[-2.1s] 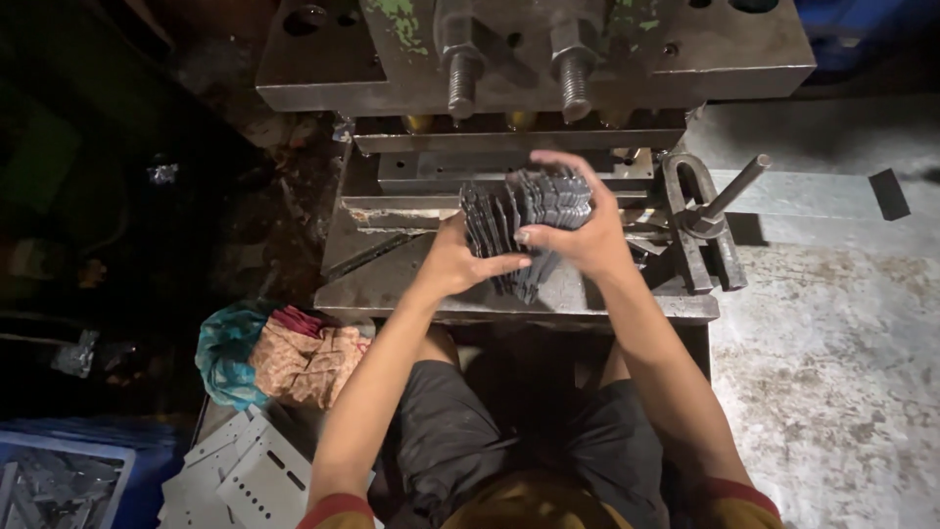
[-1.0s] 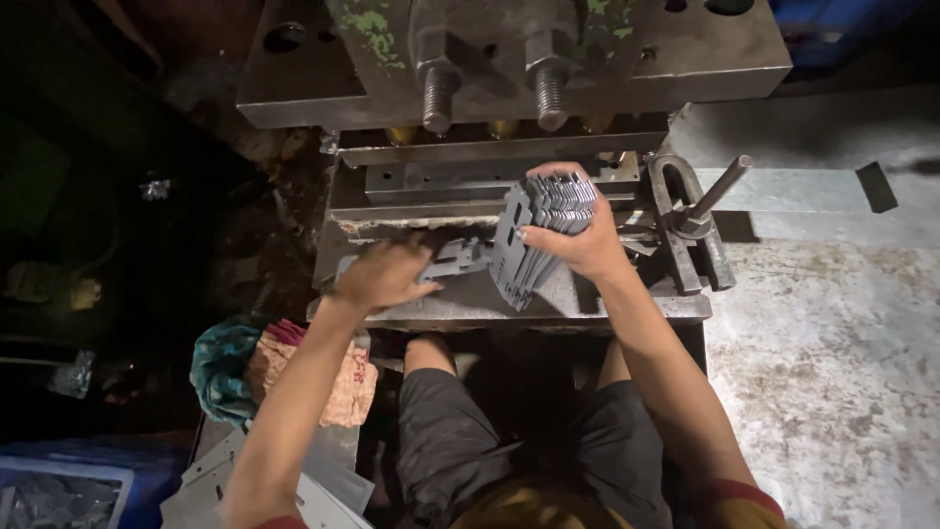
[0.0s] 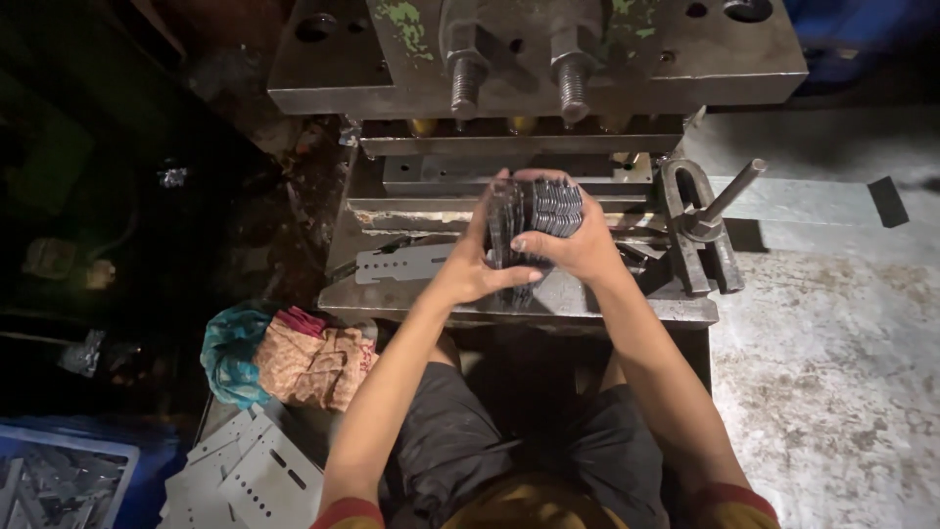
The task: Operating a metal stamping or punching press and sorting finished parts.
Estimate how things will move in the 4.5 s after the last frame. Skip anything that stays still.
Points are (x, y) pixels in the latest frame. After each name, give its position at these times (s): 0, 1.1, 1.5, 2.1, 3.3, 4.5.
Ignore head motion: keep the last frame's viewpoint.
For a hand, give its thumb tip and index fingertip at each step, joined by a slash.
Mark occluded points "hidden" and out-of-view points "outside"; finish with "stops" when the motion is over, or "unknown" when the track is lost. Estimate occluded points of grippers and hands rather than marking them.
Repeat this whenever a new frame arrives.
stack of grey metal plates: (532, 225) (526, 230) (534, 228) (529, 232) (508, 239) (500, 242)
left hand: (534, 278)/(501, 176) (526, 279)/(504, 207) (525, 289)/(508, 207) (523, 284)/(499, 216) (532, 297)/(523, 245) (528, 298)/(517, 254)
right hand: (514, 246)/(524, 178) (513, 247)/(522, 190) (510, 246)/(522, 188) (503, 248)/(515, 193) (515, 267)/(518, 198) (520, 270)/(528, 203)

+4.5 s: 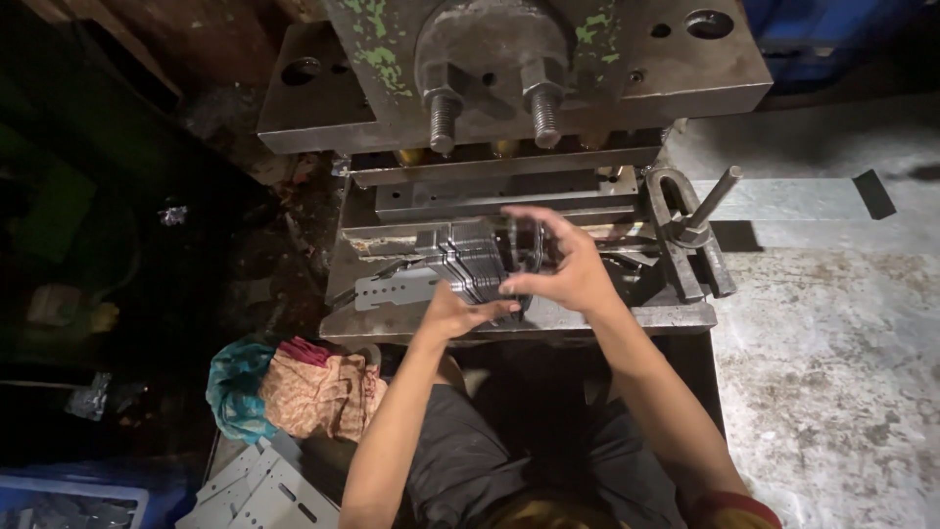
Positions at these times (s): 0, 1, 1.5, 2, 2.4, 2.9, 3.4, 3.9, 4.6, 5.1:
stack of grey metal plates: (485, 259) (505, 259) stops
right hand: (504, 285)/(507, 219) (507, 274)/(507, 232) (513, 276)/(514, 225) (502, 277)/(512, 223) (510, 279)/(518, 228) (494, 291)/(512, 196) (494, 284)/(509, 201) (498, 281)/(516, 200) (504, 278)/(513, 222) (507, 278)/(513, 221)

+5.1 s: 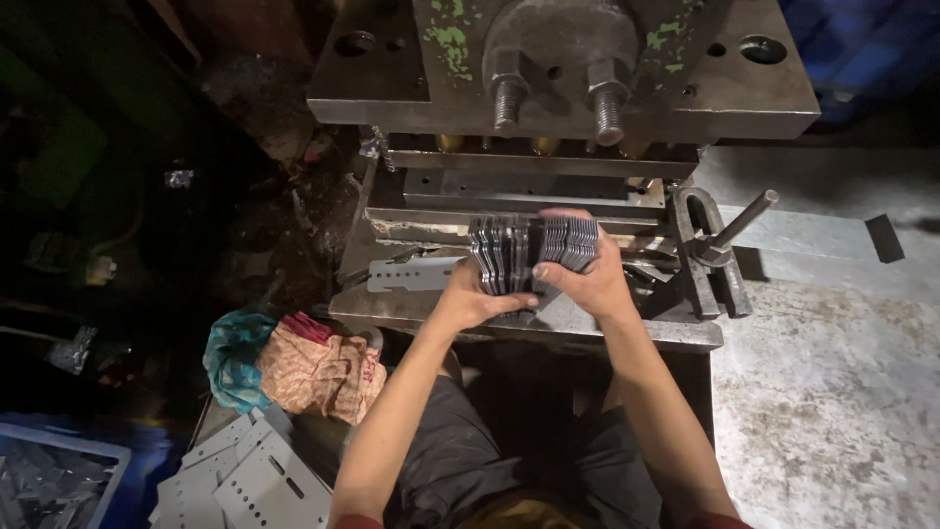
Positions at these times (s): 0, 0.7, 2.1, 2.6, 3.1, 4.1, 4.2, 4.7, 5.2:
stack of grey metal plates: (533, 253) (547, 255) (544, 256) (541, 256) (552, 261) (544, 262) (544, 261) (558, 262) (533, 249)
left hand: (530, 305)/(521, 264) (558, 307)/(532, 253) (544, 312)/(532, 254) (541, 316)/(530, 264) (537, 306)/(527, 276) (511, 285)/(506, 273) (509, 284)/(507, 276) (521, 304)/(518, 285) (552, 299)/(524, 242)
right hand: (532, 274)/(543, 219) (522, 284)/(537, 207) (515, 278)/(541, 225) (518, 279)/(544, 220) (534, 277)/(549, 217) (533, 268)/(554, 227) (532, 266)/(555, 226) (544, 263)/(561, 221) (514, 276)/(523, 223)

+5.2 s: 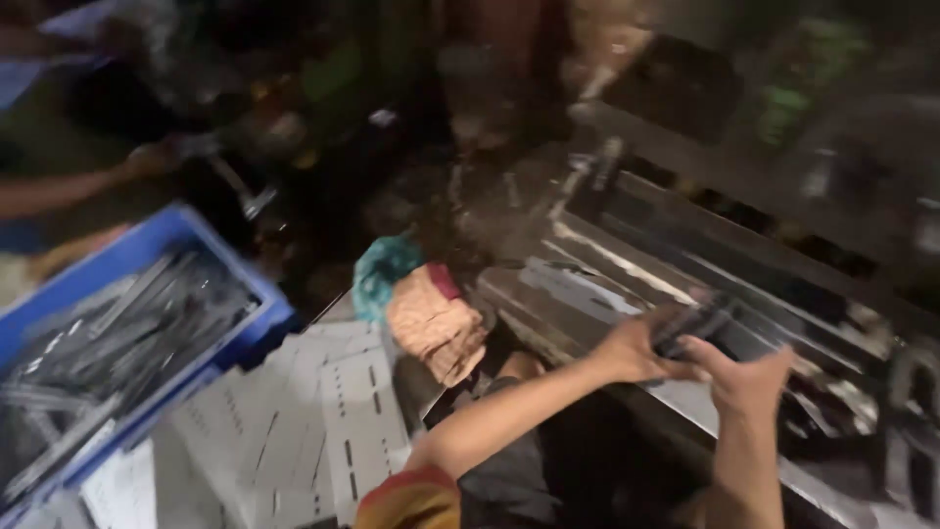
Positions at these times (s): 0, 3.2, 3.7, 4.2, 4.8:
stack of grey metal plates: (708, 326) hidden hidden (701, 352) (709, 340)

